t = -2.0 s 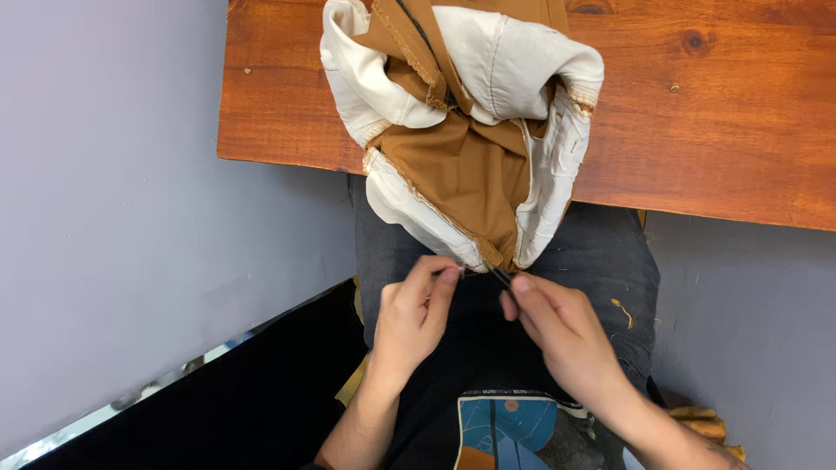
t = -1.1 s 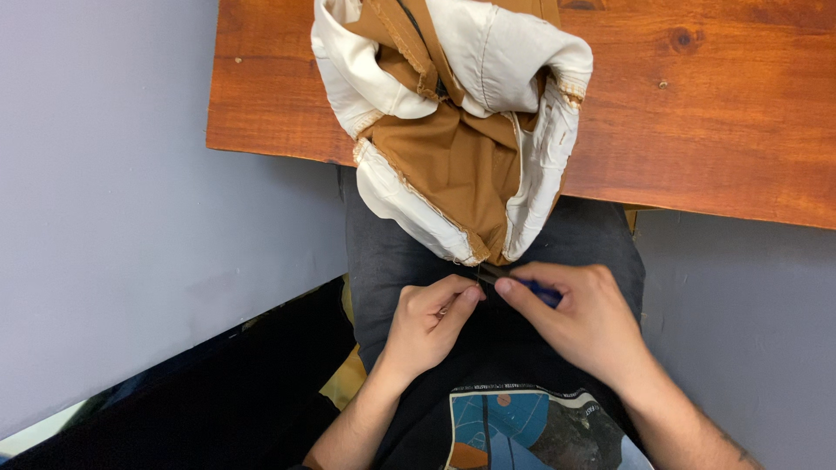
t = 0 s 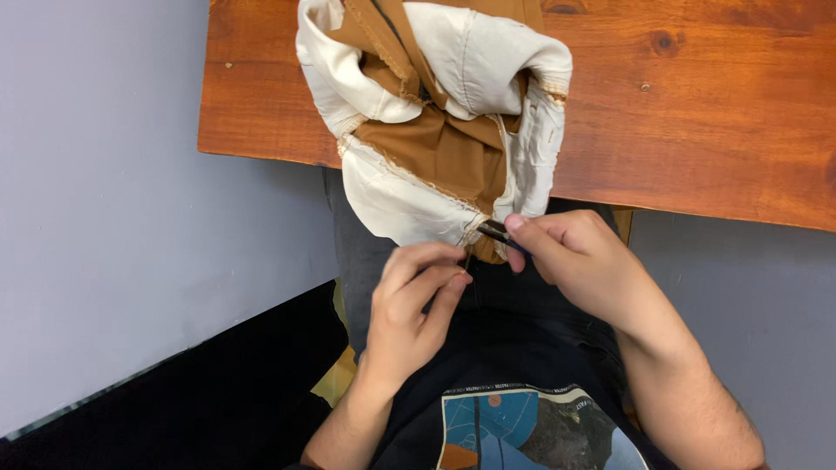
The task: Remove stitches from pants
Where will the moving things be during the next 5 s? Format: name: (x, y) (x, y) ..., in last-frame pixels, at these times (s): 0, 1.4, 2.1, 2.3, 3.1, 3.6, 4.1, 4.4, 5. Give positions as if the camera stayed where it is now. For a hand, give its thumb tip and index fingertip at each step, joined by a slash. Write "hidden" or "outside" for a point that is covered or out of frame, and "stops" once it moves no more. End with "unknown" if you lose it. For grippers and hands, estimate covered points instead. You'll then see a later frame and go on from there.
brown pants with white lining: (440, 115) (431, 120) (445, 83) (472, 52) (473, 63) stops
blue-handled thread snips: (504, 236) (782, 326) (658, 126) (748, 35) (714, 215) (642, 226) (631, 220) (599, 221) (597, 227)
left hand: (463, 274)/(470, 276) (642, 341)/(704, 363) (448, 117)/(473, 114) (544, 121)/(565, 114) (563, 175)/(576, 181) (531, 184)/(522, 180) (526, 202)/(539, 181) (510, 193)/(524, 196) (507, 202)/(523, 202)
right hand: (506, 215)/(537, 285) (819, 319)/(757, 362) (626, 97)/(630, 121) (707, 25)/(723, 40) (668, 188)/(652, 204) (584, 209)/(591, 206) (579, 188)/(583, 185) (575, 185)/(569, 178) (554, 192)/(557, 189)

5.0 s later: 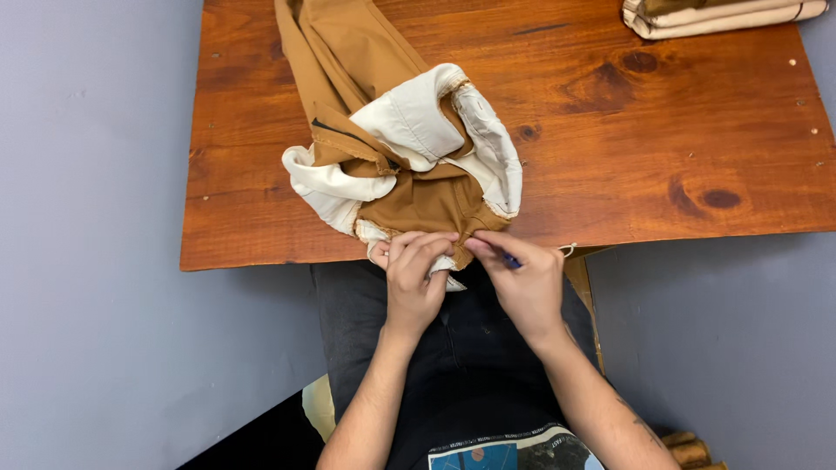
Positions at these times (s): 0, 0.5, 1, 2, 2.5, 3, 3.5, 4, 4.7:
brown pants with white lining: (400, 164) (403, 163) (400, 169) (400, 167) (394, 172) stops
blue-handled thread snips: (508, 260) (541, 281) (515, 326) (565, 352) (491, 248) (466, 237) (482, 236) (444, 284) (496, 293)
left hand: (445, 258)/(454, 254) (465, 277)/(467, 275) (476, 268)/(484, 266) (467, 255)/(470, 237) (427, 253)/(442, 262) (418, 245)/(409, 235) (412, 259)/(405, 261) (402, 282)/(404, 282) (509, 342)/(504, 346)
right hand: (471, 240)/(472, 237) (506, 253)/(502, 251) (485, 299)/(486, 291) (555, 354)/(546, 352) (483, 246)/(467, 227) (433, 240)/(440, 251) (470, 246)/(464, 236) (449, 269)/(469, 319) (499, 284)/(521, 329)

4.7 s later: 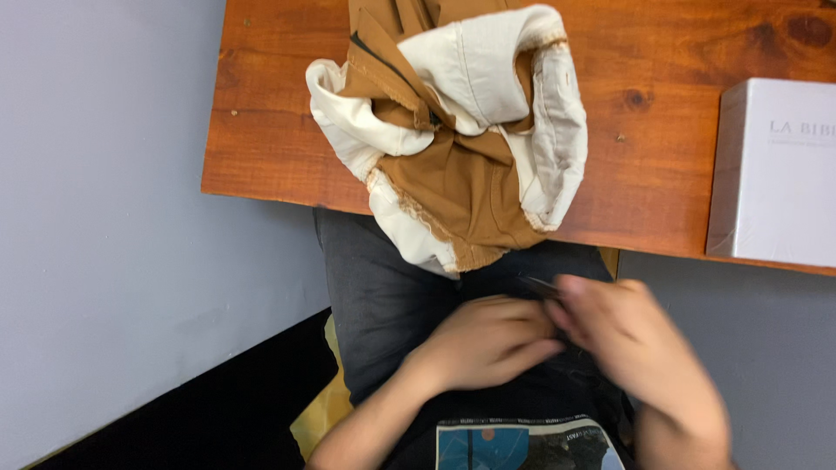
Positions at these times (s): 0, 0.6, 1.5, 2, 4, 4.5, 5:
blue-handled thread snips: (554, 292) (714, 333) (651, 330) (527, 288) (642, 393) (567, 355) (489, 315)
left hand: (555, 349)/(545, 347) (541, 333)/(550, 296) (649, 371)/(667, 303) (541, 301)/(553, 300) (671, 424)/(657, 415) unknown
right hand: (563, 285)/(574, 338) (666, 311)/(658, 335) (644, 327)/(657, 313) (731, 218)/outside unknown

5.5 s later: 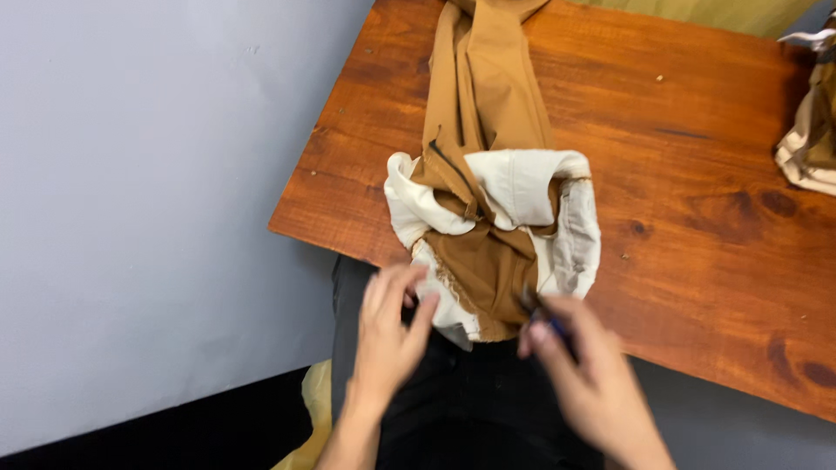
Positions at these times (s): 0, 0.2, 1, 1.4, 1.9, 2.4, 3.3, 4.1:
blue-handled thread snips: (545, 317) (566, 267) (499, 253) (503, 316) (471, 324) (463, 324) (439, 303) (440, 309)
left hand: (435, 296)/(428, 272) (423, 266)/(450, 256) (444, 302)/(447, 276) (427, 306)/(431, 306) (438, 310)/(433, 309) (425, 296)/(427, 298) (429, 300)/(435, 311) (421, 297)/(427, 306)
right hand: (535, 331)/(530, 311) (550, 276)/(556, 237) (495, 257)/(481, 260) (508, 320)/(490, 324) (484, 312)/(480, 362) (471, 315)/(477, 356) (449, 299)/(441, 335) (449, 312)/(438, 345)

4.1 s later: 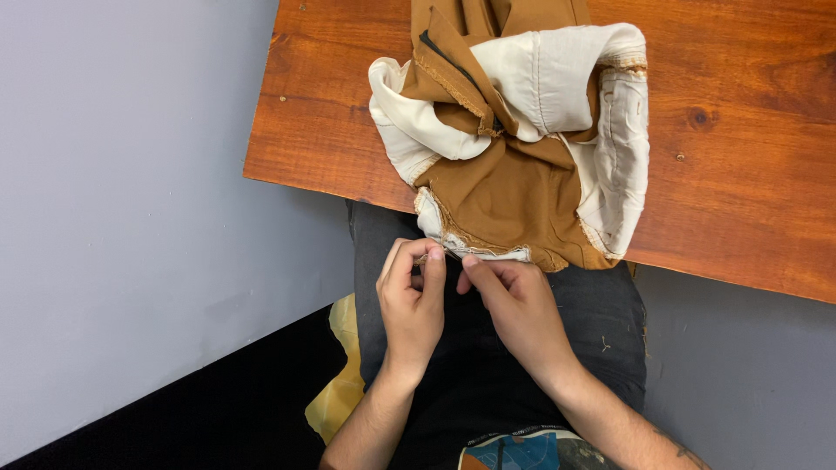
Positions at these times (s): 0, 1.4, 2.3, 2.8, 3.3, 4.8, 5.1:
brown pants with white lining: (509, 131) (509, 132) (510, 136) (510, 136) (626, 93) (593, 107) (585, 110)
blue-handled thread snips: (458, 258) (450, 253) outside (639, 257) outside (617, 282) (622, 308)
left hand: (434, 248)/(443, 255) (426, 250)/(433, 259) (703, 391)/(695, 381) (501, 304)/(501, 244) (631, 209)/(630, 158) (555, 244)/(572, 222) (570, 243)/(574, 287)
right hand: (469, 261)/(460, 299) (461, 258)/(454, 290) outside/(783, 416) (571, 263)/(590, 242) (799, 60)/outside (576, 251)/(572, 250) (606, 262)/(583, 261)

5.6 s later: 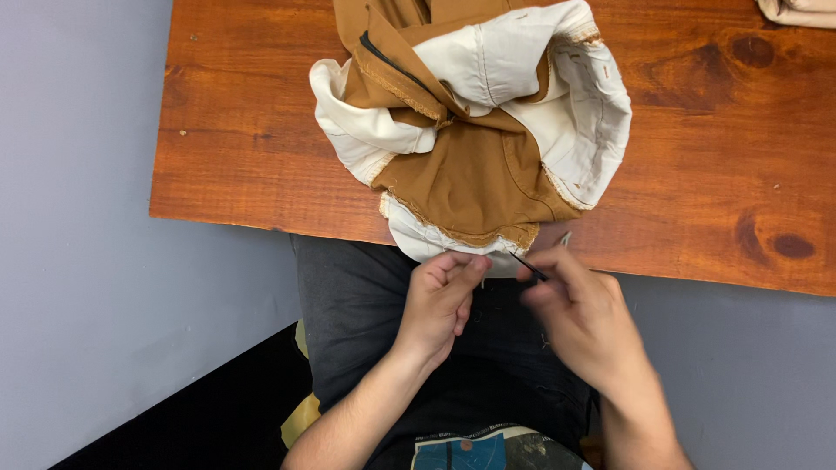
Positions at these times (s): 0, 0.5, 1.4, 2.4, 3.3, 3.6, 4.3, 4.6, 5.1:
blue-handled thread snips: (534, 270) (514, 255) (500, 255) (673, 331) (461, 263) (480, 264) (465, 266) (463, 273) (453, 267)
left hand: (483, 261)/(489, 265) (479, 255)/(476, 251) (481, 261)/(483, 259) (516, 294)/(525, 273) (429, 254)/(423, 256) (449, 247)/(448, 234) (440, 265)/(438, 262) stops
right hand: (535, 287)/(527, 276) (530, 244)/(566, 303) (514, 248)/(537, 297) (708, 327)/(665, 372) (475, 254)/(495, 312) (492, 261)/(515, 307) (476, 260)/(504, 304) (478, 270)/(508, 313) (465, 263)/(495, 308)

